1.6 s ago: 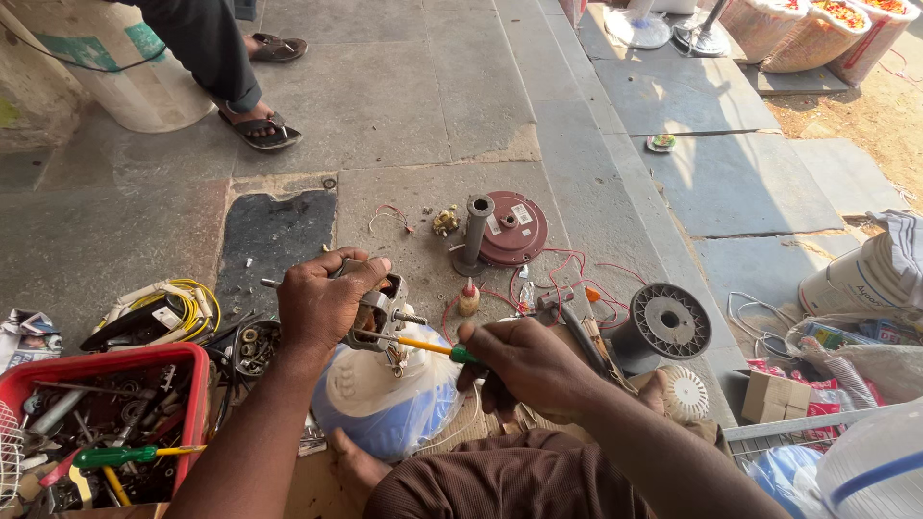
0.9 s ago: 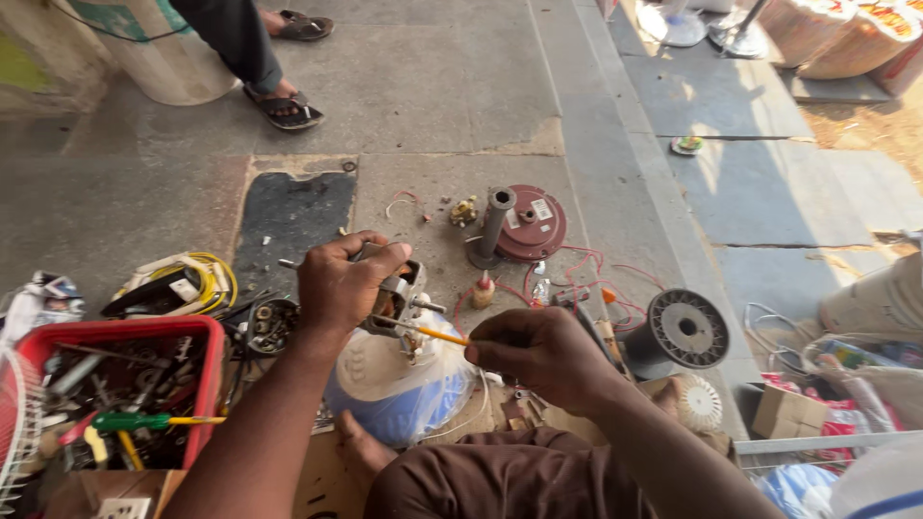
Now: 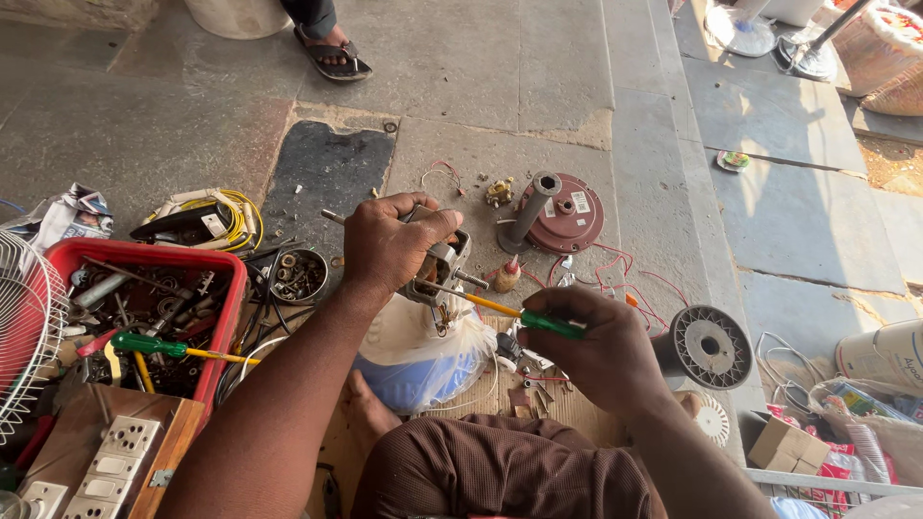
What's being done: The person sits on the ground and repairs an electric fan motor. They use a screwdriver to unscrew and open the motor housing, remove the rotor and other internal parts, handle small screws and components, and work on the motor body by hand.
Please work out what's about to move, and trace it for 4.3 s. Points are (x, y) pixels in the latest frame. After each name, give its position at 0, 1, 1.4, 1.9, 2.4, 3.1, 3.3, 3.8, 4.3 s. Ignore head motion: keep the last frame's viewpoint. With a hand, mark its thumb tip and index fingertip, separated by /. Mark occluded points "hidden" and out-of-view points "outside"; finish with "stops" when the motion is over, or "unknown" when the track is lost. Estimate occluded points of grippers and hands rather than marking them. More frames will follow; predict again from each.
metal fan motor with shaft: (430, 264) (435, 261) (435, 261) (442, 259) (466, 248) (439, 250) (437, 250) (434, 250) (410, 250)
green-handled screwdriver with yellow shaft: (512, 313) (513, 318) (524, 306) (496, 364) (631, 334) (490, 277) (490, 267) (486, 271) (450, 276)
left hand: (451, 217)/(443, 222) (455, 217)/(442, 216) (455, 214)/(442, 213) (466, 210)/(454, 219) (485, 187)/(453, 216) (464, 189)/(440, 225) (462, 188)/(438, 220) (453, 186)/(432, 212) (432, 197)/(414, 216)
right hand: (528, 334)/(532, 307) (532, 313)/(525, 333) (537, 324)/(538, 288) (552, 342)/(539, 325) (664, 268)/(661, 269) (450, 274)/(458, 260) (447, 267)/(456, 258) (442, 275)/(449, 261) (414, 270)/(425, 273)

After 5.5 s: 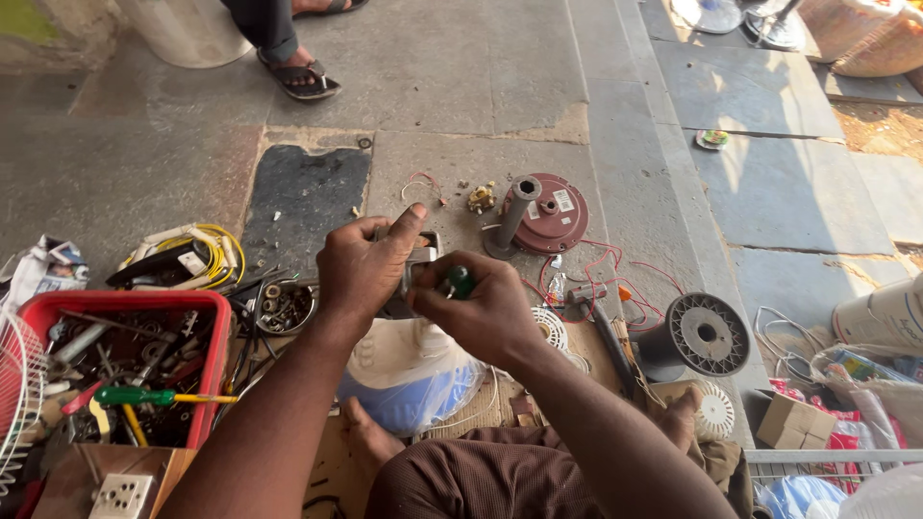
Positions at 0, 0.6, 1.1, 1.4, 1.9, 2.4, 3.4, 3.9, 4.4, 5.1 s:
green-handled screwdriver with yellow shaft: (456, 283) (465, 279) (468, 278) (471, 279) (470, 284) (469, 280) (483, 275) (467, 282) stops
right hand: (418, 296)/(419, 285) (425, 292)/(427, 290) (423, 293)/(427, 288) (425, 291)/(429, 287) (424, 292)/(428, 282) (426, 289)/(433, 286) (430, 288)/(441, 281) (430, 288)/(440, 294) (430, 288)/(435, 288) (429, 288)/(437, 282)

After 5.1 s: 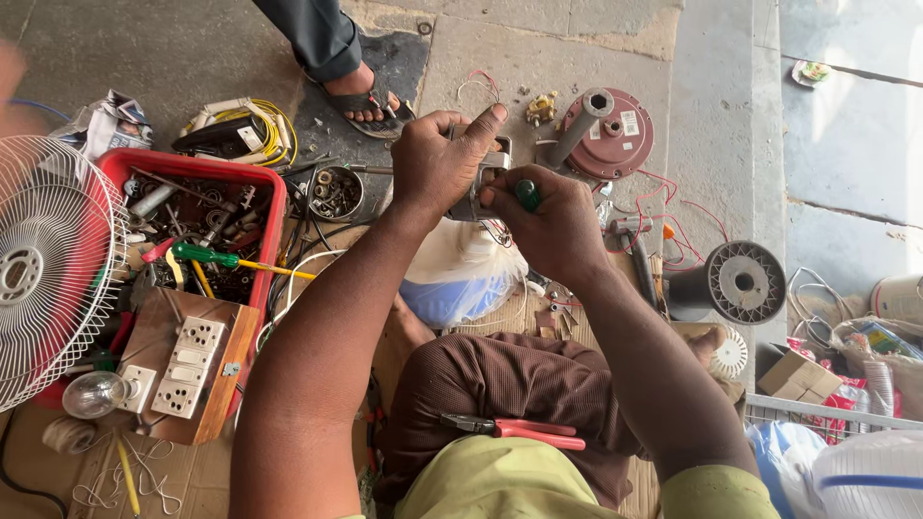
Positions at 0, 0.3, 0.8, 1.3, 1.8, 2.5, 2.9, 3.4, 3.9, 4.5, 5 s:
metal fan motor with shaft: (479, 177) (479, 177) (476, 178) (476, 183) (475, 184) (474, 185) (476, 185) (468, 184) (446, 195) (420, 195) (423, 196)
green-handled screwdriver with yellow shaft: (525, 193) (529, 192) (584, 230) (574, 272) (574, 298) (602, 227) (557, 244) (570, 244) (547, 277) (502, 289) (502, 289)
left hand: (502, 114)/(482, 142) (504, 113)/(483, 138) (503, 114)/(482, 141) (505, 127)/(490, 142) (505, 132)/(492, 143) (506, 135)/(493, 139) (507, 134)/(495, 142) (511, 142)/(482, 132) (495, 185)/(469, 134) (464, 183)/(450, 134) (468, 183)/(451, 134)
right hand: (486, 195)/(494, 190) (487, 198)/(490, 189) (546, 201)/(551, 197) (539, 264)/(545, 257) (531, 269)/(531, 255) (616, 262)/(620, 238) (566, 270)/(565, 245) (587, 266)/(583, 245) (562, 294)/(554, 275) (523, 301)/(502, 290) (524, 299)/(501, 289)

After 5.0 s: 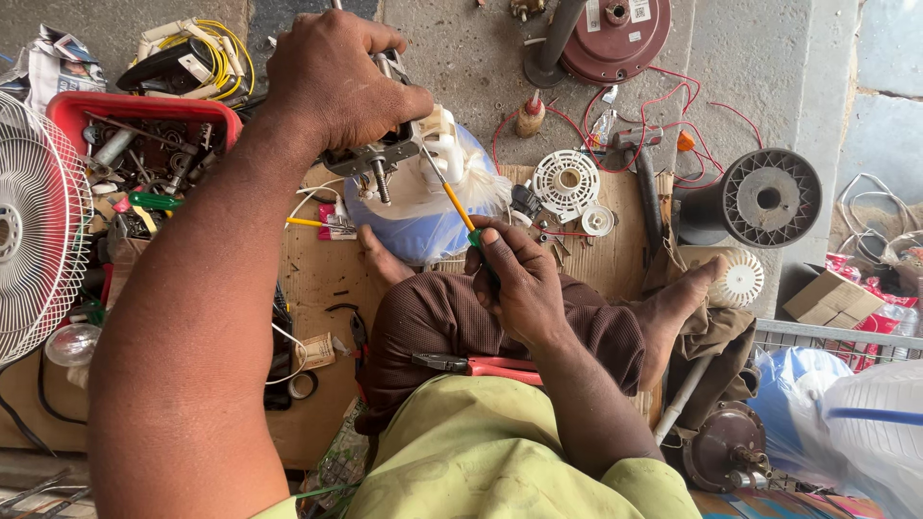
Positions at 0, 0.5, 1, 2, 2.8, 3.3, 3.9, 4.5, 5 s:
metal fan motor with shaft: (369, 123) (371, 128) (370, 130) (387, 123) (396, 125) stops
green-handled screwdriver with yellow shaft: (469, 225) (467, 229) (476, 184) (490, 187) (498, 169) (497, 186) (510, 175) (509, 174) (505, 185)
left hand: (418, 103)/(395, 41) (420, 90)/(387, 40) (403, 87)/(361, 46) (412, 65)/(369, 60) (418, 61)/(378, 60) (419, 61)/(378, 62) stops
right hand: (492, 235)/(470, 224) (484, 228)/(457, 230) (476, 198)/(486, 187) (507, 183)/(495, 197) (513, 175)/(518, 168) (512, 184)/(504, 194) (513, 185)/(521, 174) (511, 189)/(520, 178) (522, 182)/(515, 192)

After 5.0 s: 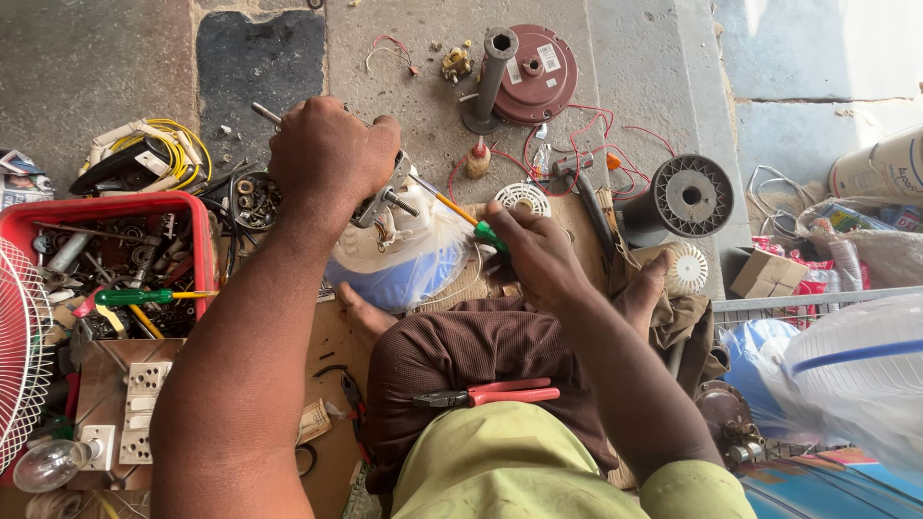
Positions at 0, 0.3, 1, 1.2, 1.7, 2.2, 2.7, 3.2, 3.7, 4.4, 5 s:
metal fan motor with shaft: (369, 180) (369, 181) (372, 180) (372, 181) (369, 180) (300, 193) (296, 187) (295, 184) (309, 192) (327, 191) (357, 189)
green-handled screwdriver with yellow shaft: (472, 221) (473, 218) (476, 214) (471, 227) (470, 216) (446, 225) (443, 225) (449, 224) (435, 219) (427, 202) (436, 205)
left hand: (383, 128)/(342, 134) (381, 126)/(342, 132) (382, 129)/(345, 132) (382, 129)/(345, 130) (384, 130)/(345, 133) (340, 128)/(289, 115) (323, 127)/(274, 107) (320, 128)/(268, 108) (349, 160)/(315, 117) (367, 169)/(337, 122) (397, 160)/(368, 120)
right hand: (487, 214)/(481, 225) (487, 216)/(483, 220) (484, 220)/(487, 212) (486, 222)/(478, 230) (485, 229)/(483, 224) (434, 235)/(434, 228) (433, 228)/(426, 231) (426, 238)/(431, 215) (394, 214)/(385, 229) (366, 211)/(372, 211) (403, 195)/(399, 201)

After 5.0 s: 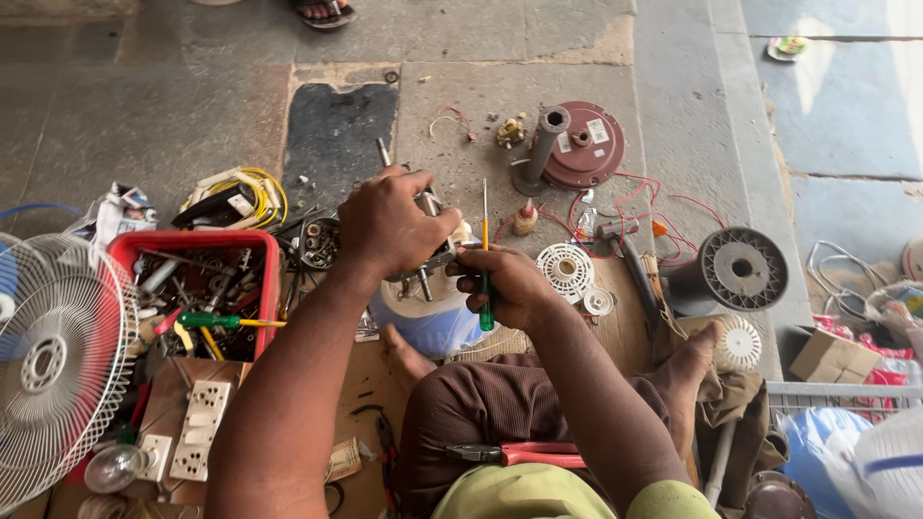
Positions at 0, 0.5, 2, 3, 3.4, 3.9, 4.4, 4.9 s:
metal fan motor with shaft: (414, 239) (414, 238) (424, 240) (442, 236) (446, 229) (432, 218) (434, 208) (439, 212)
green-handled screwdriver with yellow shaft: (486, 259) (488, 254) (481, 258) (520, 337) (518, 351) stops
left hand: (452, 216)/(430, 180) (453, 216)/(429, 182) (458, 214)/(434, 179) (477, 183)/(415, 194) (489, 178)/(424, 200) (441, 196)/(352, 156) (436, 190)/(334, 178) (427, 184)/(339, 175)
right hand: (455, 248)/(450, 253) (453, 255)/(455, 248) (460, 251)/(455, 255) (505, 332)/(504, 324) (543, 257)/(540, 248) (401, 262)/(459, 154) (412, 257)/(458, 151) (489, 143)/(463, 147)

